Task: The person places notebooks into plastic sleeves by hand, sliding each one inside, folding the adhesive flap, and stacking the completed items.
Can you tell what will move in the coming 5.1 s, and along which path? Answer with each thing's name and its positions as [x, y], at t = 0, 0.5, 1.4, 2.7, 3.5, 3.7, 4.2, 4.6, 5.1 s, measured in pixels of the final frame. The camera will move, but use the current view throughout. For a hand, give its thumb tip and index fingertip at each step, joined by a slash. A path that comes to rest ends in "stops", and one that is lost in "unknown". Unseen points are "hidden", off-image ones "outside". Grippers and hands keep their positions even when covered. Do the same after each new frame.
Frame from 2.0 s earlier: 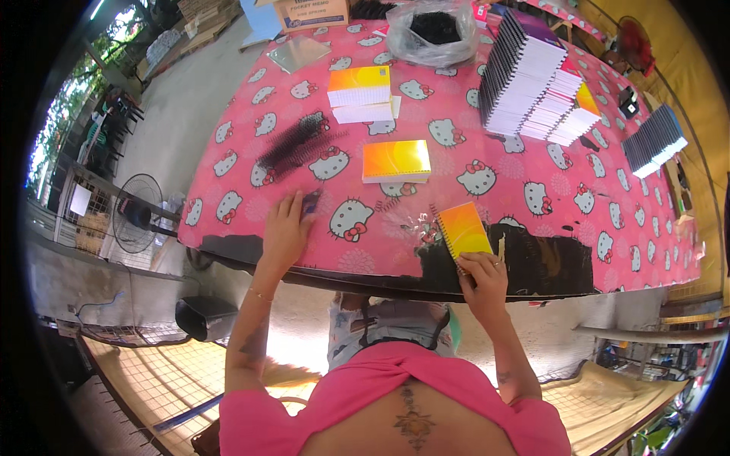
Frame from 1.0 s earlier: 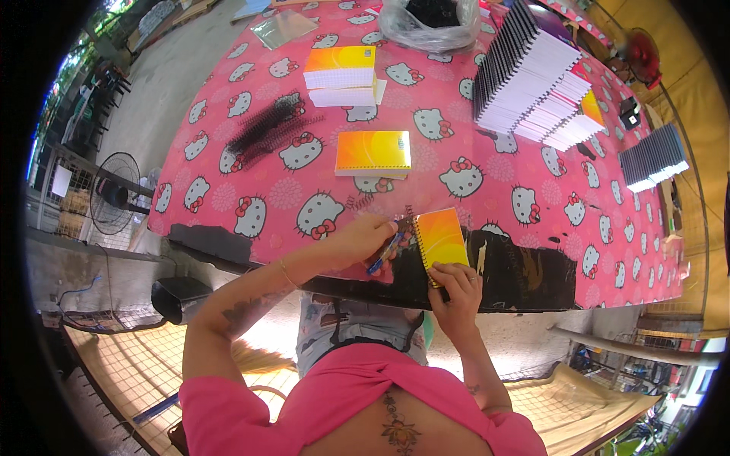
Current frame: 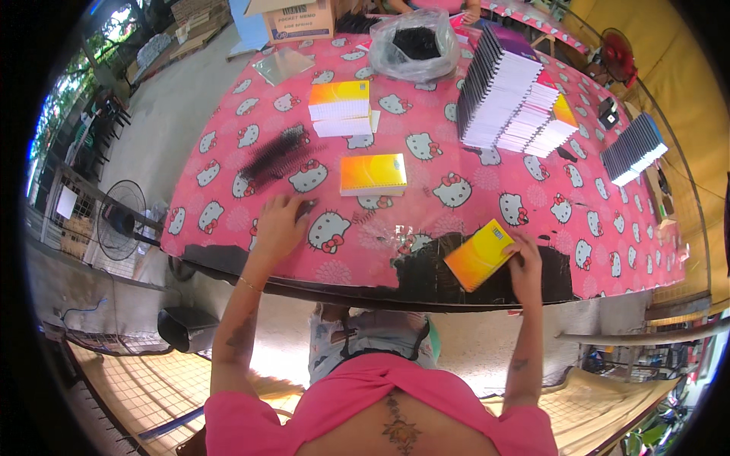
yellow-orange notebook: [480, 255] [494, 236] [500, 240] stops
yellow-orange notebook: [373, 172] [381, 170] [425, 247] [424, 242] [421, 250] [421, 249] [427, 250] [422, 253] [419, 257]
black spiral binding coil: hidden hidden [295, 157] [367, 233] [364, 234] [366, 231] [372, 228] [389, 232] [394, 236]
left hand: [314, 214]/[313, 198] [386, 202]/[395, 186] [302, 165]/[308, 149] [365, 240]/[366, 226] [369, 237]/[372, 225] [371, 236]/[374, 225] [378, 234]/[381, 223] [389, 239]/[393, 226] [405, 263]/[399, 228]
right hand: [514, 258]/[510, 249] [481, 237]/[496, 207] [434, 259]/[431, 245] [435, 253]/[433, 236] [431, 260]/[426, 245] [433, 258]/[428, 245] [437, 259]/[435, 246] [435, 261]/[429, 248] [426, 262]/[421, 247]

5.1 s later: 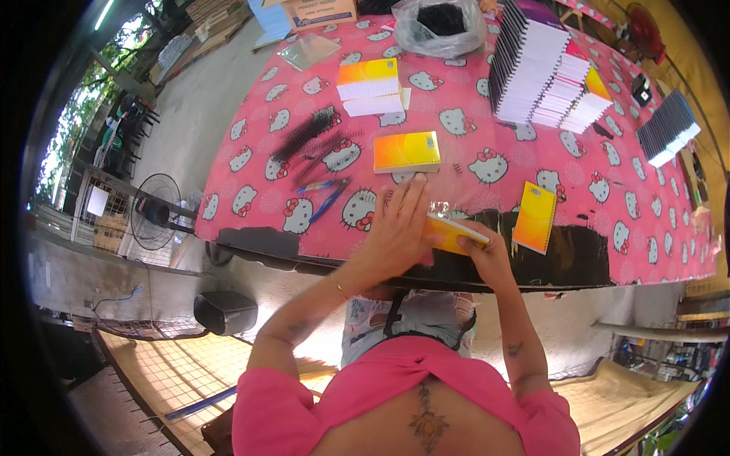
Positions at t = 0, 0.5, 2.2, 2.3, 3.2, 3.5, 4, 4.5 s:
yellow-orange notebook: [451, 235] [446, 228] [441, 236] [441, 236] [428, 229] [437, 235] [442, 239] [469, 229]
black spiral binding coil: [424, 213] hidden [437, 228] [437, 227] [428, 220] [440, 228] [456, 235] [467, 225]
right hand: [458, 240]/[453, 225] [453, 234]/[449, 217] [441, 243]/[435, 227] [441, 243]/[436, 227] [441, 246]/[436, 232] [441, 247]/[438, 232] [474, 243]/[472, 237] [478, 248]/[480, 235]

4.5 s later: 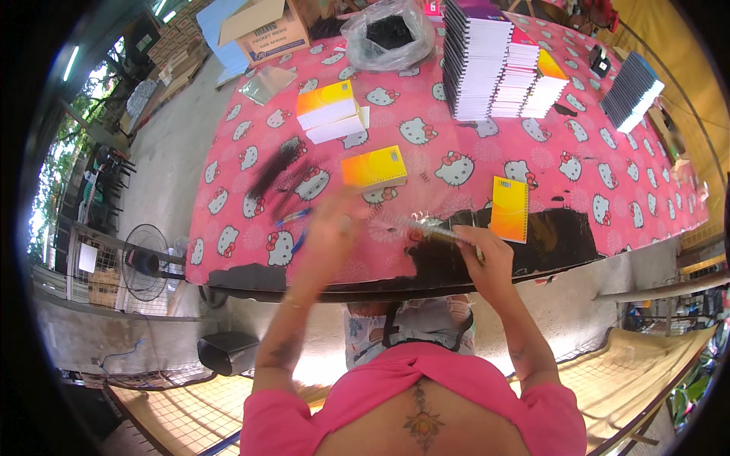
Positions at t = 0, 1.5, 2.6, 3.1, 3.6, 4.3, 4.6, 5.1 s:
blue-handled pliers: [299, 225] [403, 246] [308, 232] [297, 237] stops
yellow-orange notebook: [443, 234] [452, 235] [501, 199] [508, 200] stops
yellow-orange notebook: [373, 166] [373, 166] [373, 166] [369, 168] [438, 228] [440, 224] [437, 224] [435, 228]
black spiral binding coil: [440, 230] [434, 244] [494, 199] stops
black spiral binding coil: hidden hidden hidden hidden hidden [328, 181] [386, 216] [382, 212]
left hand: [366, 226]/[361, 202] [406, 225]/[412, 243] [315, 237]/[307, 221] [372, 195]/[378, 179] [411, 231]/[399, 205] [333, 185]/[330, 174] [391, 222]/[392, 210] [387, 223]/[388, 213]
right hand: [455, 250]/[455, 237] [455, 277]/[451, 260] [500, 235]/[507, 220] [488, 241]/[496, 216] [459, 240]/[466, 223] [452, 235]/[448, 220] [449, 231]/[446, 216] [447, 236]/[442, 226]

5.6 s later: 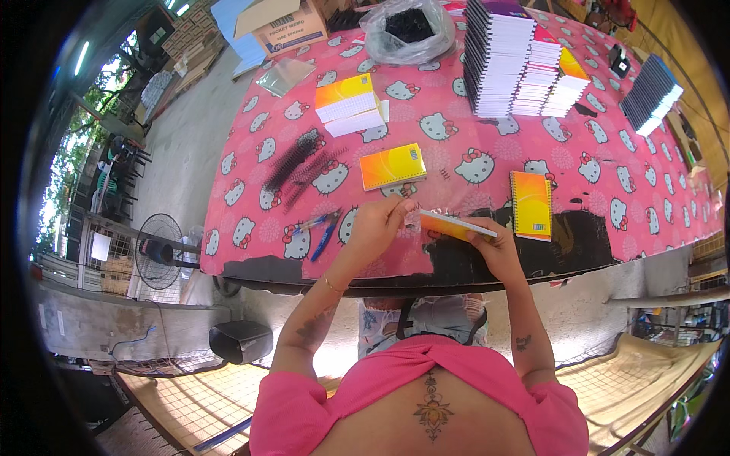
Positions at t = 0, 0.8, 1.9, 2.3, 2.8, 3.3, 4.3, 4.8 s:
yellow-orange notebook: [456, 227] [453, 231] [463, 230] [454, 228] [431, 237] [425, 235] [443, 249] [455, 231]
black spiral binding coil: [405, 206] [415, 216] [416, 200] [417, 212] [418, 225] [423, 228] [456, 240] [453, 220]
left hand: [409, 204]/[409, 208] [418, 227]/[418, 213] [448, 266]/[434, 216] [450, 259]/[438, 210] [452, 275]/[445, 227] [455, 285]/[447, 239] [452, 246]/[452, 232] [427, 230]/[424, 203]
right hand: [468, 234]/[463, 223] [464, 238]/[459, 227] [465, 240]/[463, 222] [456, 237]/[450, 220] [445, 246]/[437, 230] [442, 248]/[437, 229] [469, 245]/[473, 240] [478, 238]/[480, 226]

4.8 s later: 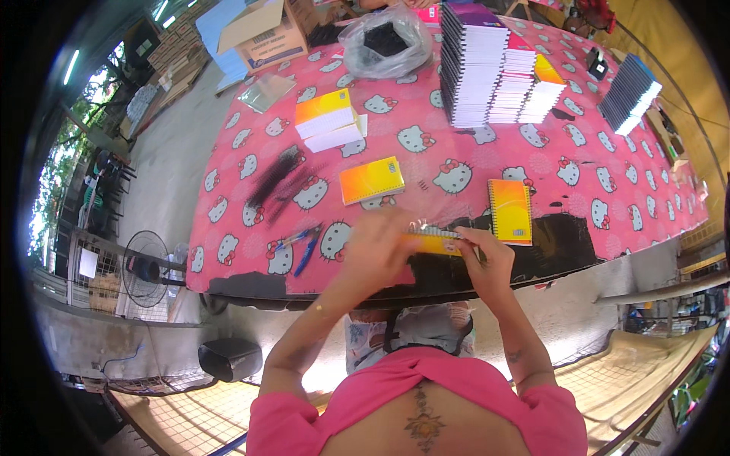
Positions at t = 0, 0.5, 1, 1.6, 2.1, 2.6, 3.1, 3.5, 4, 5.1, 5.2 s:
blue-handled pliers: [303, 245] [332, 250] [391, 264] [384, 255] [396, 239] [318, 229] [312, 244] stops
yellow-orange notebook: [433, 242] [438, 245] [438, 252] [440, 246] [439, 245] [472, 225] [514, 214] stops
yellow-orange notebook: [371, 180] [371, 180] [371, 180] [371, 180] [371, 180] [371, 180] [379, 176] [392, 178] [442, 237] stops
yellow-orange notebook cover: hidden hidden hidden hidden hidden hidden hidden hidden [390, 165] [367, 181] [367, 181]
black spiral binding coil: [431, 230] [416, 249] [419, 258] [420, 253] [420, 253] [474, 209] [529, 222] stops
left hand: [406, 242]/[402, 215] [333, 243]/[334, 239] [391, 240]/[399, 255] [390, 242]/[394, 248] [389, 246]/[390, 231] [325, 228]/[320, 214] [381, 188]/[379, 175] [391, 190]/[400, 174] [384, 196]/[392, 178] [299, 189]/[294, 186] [302, 188]/[297, 187]
right hand: [457, 247]/[458, 235] [443, 285]/[440, 279] [442, 291]/[439, 284] [441, 288]/[438, 281] [440, 286]/[439, 281] [512, 233]/[511, 219] [545, 206]/[540, 199] [497, 214]/[503, 191] [453, 243]/[456, 232] [451, 248]/[449, 238] [452, 249]/[451, 239]

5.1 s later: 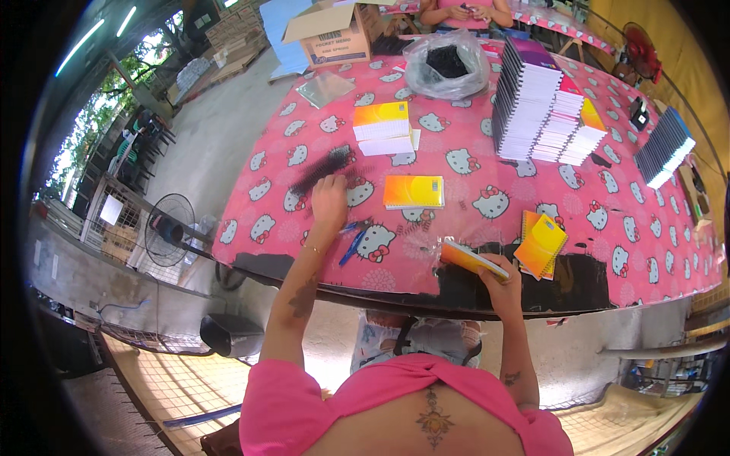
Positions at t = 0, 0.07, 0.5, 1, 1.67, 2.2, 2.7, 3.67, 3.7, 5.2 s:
black spiral binding coil: [343, 181] [346, 180] [352, 170] [427, 236] [437, 245] hidden hidden [457, 240] [459, 237] [469, 271]
left hand: [347, 186]/[342, 182] [349, 185]/[345, 183] [354, 183]/[357, 172] [429, 245]/[431, 233] [433, 255]/[442, 239] [452, 251]/[451, 234] [450, 264]/[456, 252] [459, 289]/[458, 243] [460, 287]/[459, 242] [460, 294]/[451, 268]
right hand: [480, 268]/[480, 259] [481, 269]/[481, 259] [477, 266]/[478, 254] [479, 266]/[478, 254] [476, 269]/[475, 257] [486, 263]/[486, 251] [486, 271]/[485, 257] [481, 270]/[482, 253] [482, 270]/[482, 253] [464, 279]/[460, 265]

